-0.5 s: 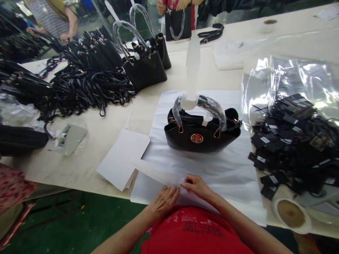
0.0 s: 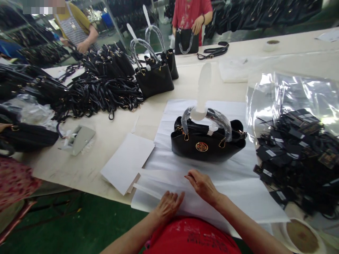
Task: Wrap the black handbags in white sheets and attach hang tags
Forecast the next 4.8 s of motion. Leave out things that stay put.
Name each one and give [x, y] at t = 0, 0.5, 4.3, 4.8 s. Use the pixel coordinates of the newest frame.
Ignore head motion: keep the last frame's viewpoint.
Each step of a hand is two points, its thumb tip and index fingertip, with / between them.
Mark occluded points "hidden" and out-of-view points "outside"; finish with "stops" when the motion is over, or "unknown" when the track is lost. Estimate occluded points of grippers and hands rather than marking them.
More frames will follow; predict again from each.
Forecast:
white wrapping sheet: [207, 169] [210, 150] [198, 126] [208, 117]
right hand: [186, 176]/[188, 180] [201, 142]/[198, 143] [213, 110]/[212, 106] [210, 101]/[211, 105]

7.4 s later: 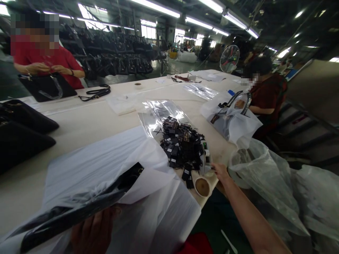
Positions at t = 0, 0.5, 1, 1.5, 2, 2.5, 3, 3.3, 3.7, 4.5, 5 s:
black handbag with gold emblem: [93, 208] [92, 210] [121, 195] [119, 196] [116, 199] [117, 198] [100, 205] [93, 205] [91, 207] [97, 210] [101, 211]
white wrapping sheet: [119, 201] [117, 201] [116, 207] [106, 213] [104, 216] [110, 209] [106, 201] [107, 201] [111, 202] [119, 204] [110, 213]
black hang tag with string: hidden hidden hidden hidden hidden hidden hidden hidden hidden [205, 140] [184, 189]
left hand: [114, 211]/[110, 208] [114, 211]/[109, 206] [108, 219]/[110, 209] [105, 227]/[112, 212] [99, 227]/[103, 214] [101, 217]/[109, 211] [102, 211]/[104, 203] [108, 209]/[106, 206] [108, 208]/[108, 203] [104, 213]/[111, 205] [168, 221]/[164, 208]

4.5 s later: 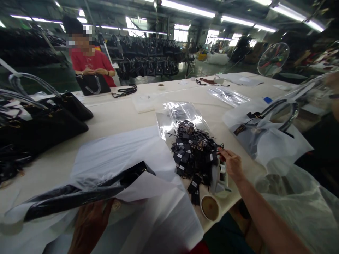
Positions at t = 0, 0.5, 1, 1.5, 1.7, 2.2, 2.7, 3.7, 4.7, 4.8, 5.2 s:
black handbag with gold emblem: [101, 198] [101, 201] [101, 201] [101, 201] [101, 201] [91, 203] [106, 197] stops
white wrapping sheet: [119, 198] [107, 208] stops
black hang tag with string: [220, 154] [182, 207] [142, 249] outside outside outside [86, 247] [93, 226] [92, 231] stops
left hand: [106, 203]/[113, 197] [158, 237]/[158, 220] [135, 234]/[139, 230] [102, 243]/[99, 246] [93, 242]/[90, 250] [54, 229]/[53, 215] [85, 228]/[91, 217] [75, 216]/[76, 212] [58, 229]/[67, 230] [61, 234]/[71, 233] [66, 246]/[67, 252]
right hand: [218, 147]/[215, 150] [185, 202]/[180, 200] [142, 251]/outside outside outside/[97, 252] [85, 231]/[95, 230] [83, 199]/[88, 208] [82, 207]/[84, 212] [80, 212]/[81, 214] [80, 216]/[80, 215] [89, 222]/[86, 213]

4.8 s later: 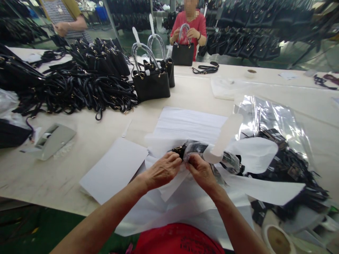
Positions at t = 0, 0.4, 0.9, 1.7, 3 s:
black hang tag with string: [195, 180] [194, 182] [189, 181] [189, 175] [179, 175]
left hand: [178, 168]/[179, 170] [179, 177]/[178, 180] [185, 189]/[179, 188] [185, 195]/[180, 190] [174, 195]/[177, 187]
right hand: [187, 164]/[185, 163] [192, 173]/[189, 164] [190, 189]/[185, 179] [187, 180]/[187, 173] [188, 176]/[189, 177]

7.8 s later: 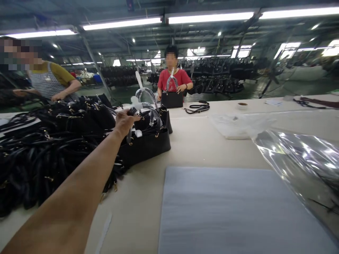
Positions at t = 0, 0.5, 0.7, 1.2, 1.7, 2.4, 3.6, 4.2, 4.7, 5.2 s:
black handbag with gold emblem: [146, 145] [170, 183] [189, 212] outside outside outside stops
white wrapping sheet: [233, 212] [233, 212] [233, 212] [233, 212] [233, 212] [233, 212] outside outside outside outside

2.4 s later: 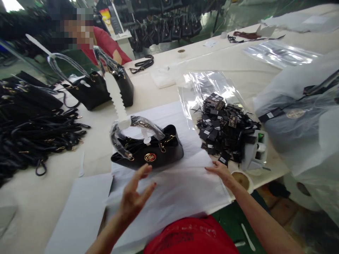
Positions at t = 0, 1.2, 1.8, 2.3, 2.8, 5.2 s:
white wrapping sheet: [167, 176] [162, 186] [134, 148] [157, 138] [138, 146] [130, 129]
left hand: [153, 186]/[149, 167] [139, 161]/[143, 160] [137, 143]/[144, 144] unknown
right hand: [205, 168]/[207, 163] [210, 156]/[206, 157] [141, 149]/[132, 143] [142, 153]/[139, 149] [139, 143]/[134, 146] [141, 129]/[147, 130]

